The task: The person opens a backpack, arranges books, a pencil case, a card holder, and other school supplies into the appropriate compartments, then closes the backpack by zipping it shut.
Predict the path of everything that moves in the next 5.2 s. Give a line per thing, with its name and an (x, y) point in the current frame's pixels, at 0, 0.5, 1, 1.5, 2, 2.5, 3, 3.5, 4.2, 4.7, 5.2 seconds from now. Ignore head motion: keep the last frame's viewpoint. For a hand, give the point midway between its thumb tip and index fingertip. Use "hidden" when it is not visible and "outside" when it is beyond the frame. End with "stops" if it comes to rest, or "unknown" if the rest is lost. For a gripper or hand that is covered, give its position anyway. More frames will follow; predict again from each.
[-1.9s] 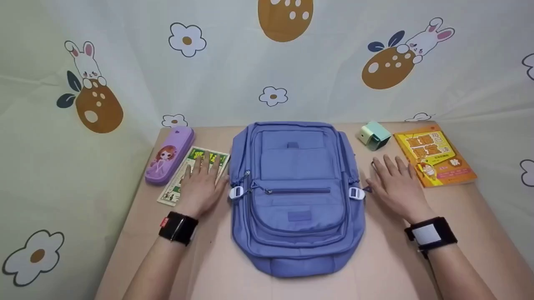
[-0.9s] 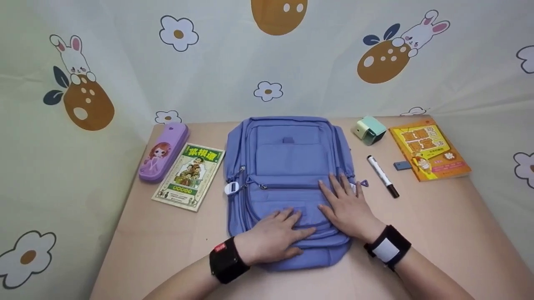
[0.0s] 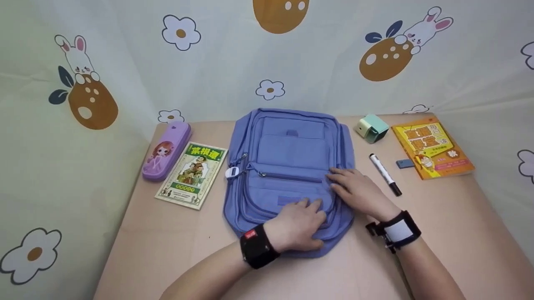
left hand: (316, 233) (323, 220) (336, 211) (346, 198) (336, 201) (334, 201) (336, 200) (338, 201) (335, 221) (333, 217) (333, 216)
right hand: (326, 182) (357, 184) (350, 185) (351, 183) (353, 181) (352, 179) (354, 186) (356, 196) (354, 196) (358, 206) (357, 214)

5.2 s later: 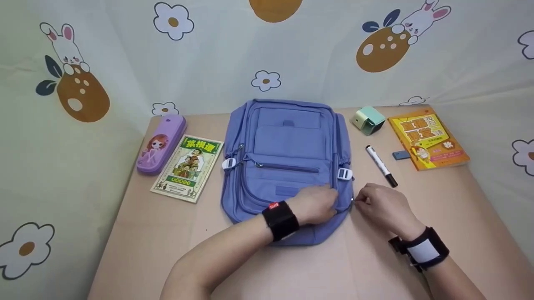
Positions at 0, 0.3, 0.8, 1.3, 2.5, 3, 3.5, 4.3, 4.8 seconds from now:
left hand: (330, 208) (330, 206) (321, 221) (300, 216) (299, 217) (279, 223) (281, 211) (281, 211) (281, 215)
right hand: (354, 205) (354, 207) (353, 207) (356, 207) (344, 224) (345, 222) (342, 226) (317, 231) (312, 231)

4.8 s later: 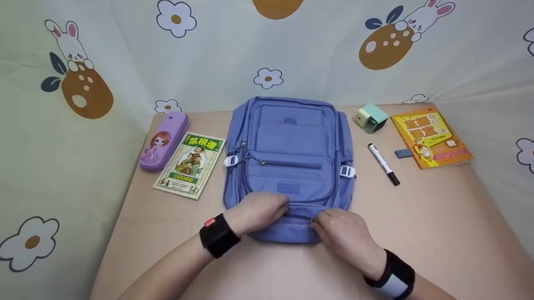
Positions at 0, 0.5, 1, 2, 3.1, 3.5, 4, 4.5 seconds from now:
left hand: (282, 212) (257, 214) (253, 204) (253, 204) (254, 205) (273, 228) (267, 237) (264, 224)
right hand: (313, 228) (315, 229) (310, 228) (274, 220) (314, 216) stops

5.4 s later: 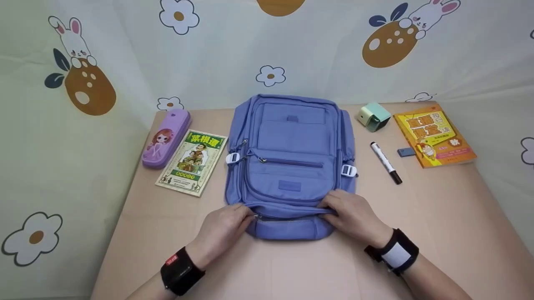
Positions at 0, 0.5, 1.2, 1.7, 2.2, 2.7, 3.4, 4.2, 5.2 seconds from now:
left hand: (250, 220) (234, 214) (235, 215) (236, 216) (223, 209) (217, 201) (218, 202) (221, 170) (224, 159)
right hand: (317, 215) (317, 215) (301, 219) (277, 218) (283, 214) (280, 217) (253, 218) (255, 211) (268, 217)

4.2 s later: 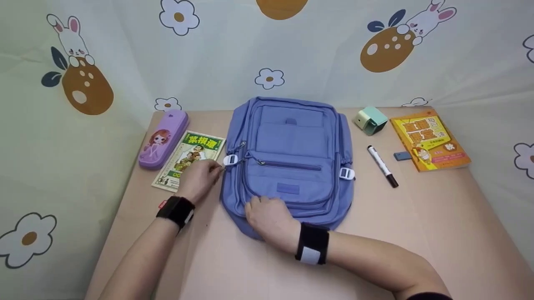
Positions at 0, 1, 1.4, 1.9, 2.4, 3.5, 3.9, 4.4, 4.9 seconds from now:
left hand: (219, 172) (222, 161) (219, 158) (249, 200) (252, 202) (261, 161) (264, 163) (265, 167) (265, 167)
right hand: (253, 214) (266, 220) (310, 215) (323, 219) (330, 194) (350, 150) (351, 161) (374, 152) (424, 151)

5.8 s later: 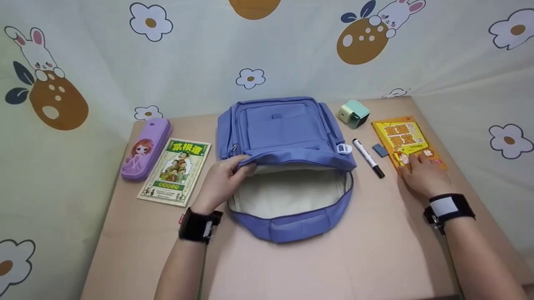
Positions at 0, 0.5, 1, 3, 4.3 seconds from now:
orange and yellow book: (407, 146) (407, 157) (407, 158) (410, 158) hidden
right hand: (401, 164) (399, 177) (418, 171) (420, 172) unknown

